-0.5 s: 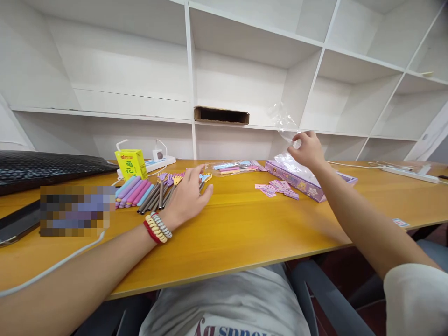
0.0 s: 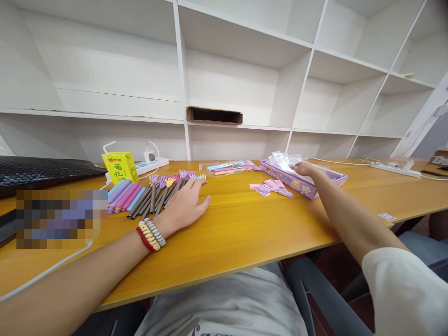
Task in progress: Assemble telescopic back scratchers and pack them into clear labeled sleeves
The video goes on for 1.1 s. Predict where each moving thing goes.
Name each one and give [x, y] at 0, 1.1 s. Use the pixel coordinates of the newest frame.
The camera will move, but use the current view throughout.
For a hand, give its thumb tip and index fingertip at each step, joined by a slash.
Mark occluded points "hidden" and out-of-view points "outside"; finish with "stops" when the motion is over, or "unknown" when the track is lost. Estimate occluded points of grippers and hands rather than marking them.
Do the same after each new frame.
left hand: [208, 196]/[208, 184] [234, 191]/[232, 186]
right hand: [288, 165]/[294, 169] [232, 197]/[232, 190]

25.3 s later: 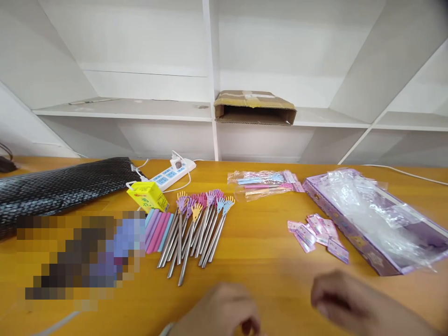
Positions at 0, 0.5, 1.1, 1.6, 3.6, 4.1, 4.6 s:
blue back scratcher in clear sleeve: [262, 180] [257, 181] [282, 195] [285, 223] [275, 231] [267, 209] [277, 224]
left hand: [265, 328]/[264, 329] [263, 282]/[259, 286] [252, 247]/[251, 237] [250, 242]/[251, 240] [260, 261]/[258, 254] [246, 241]/[250, 242] [255, 250]/[257, 251]
right hand: [314, 285]/[307, 291] [281, 183]/[274, 178] [310, 188]/[307, 188] [307, 217]/[305, 215] unknown

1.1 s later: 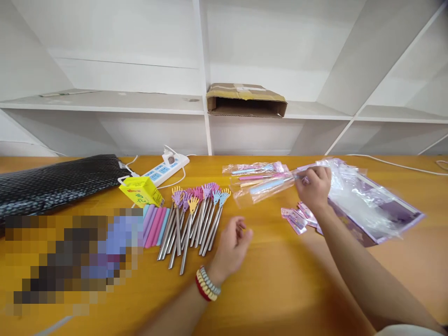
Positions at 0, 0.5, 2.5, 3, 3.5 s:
blue back scratcher in clear sleeve: [274, 184] [279, 208] [269, 215] [262, 196] [271, 209]
left hand: [249, 232]/[247, 224] [246, 228]/[248, 226] [256, 245]/[254, 239] [243, 228]/[246, 229] [251, 236]/[253, 237]
right hand: [300, 176]/[297, 176] [298, 203]/[296, 202] unknown

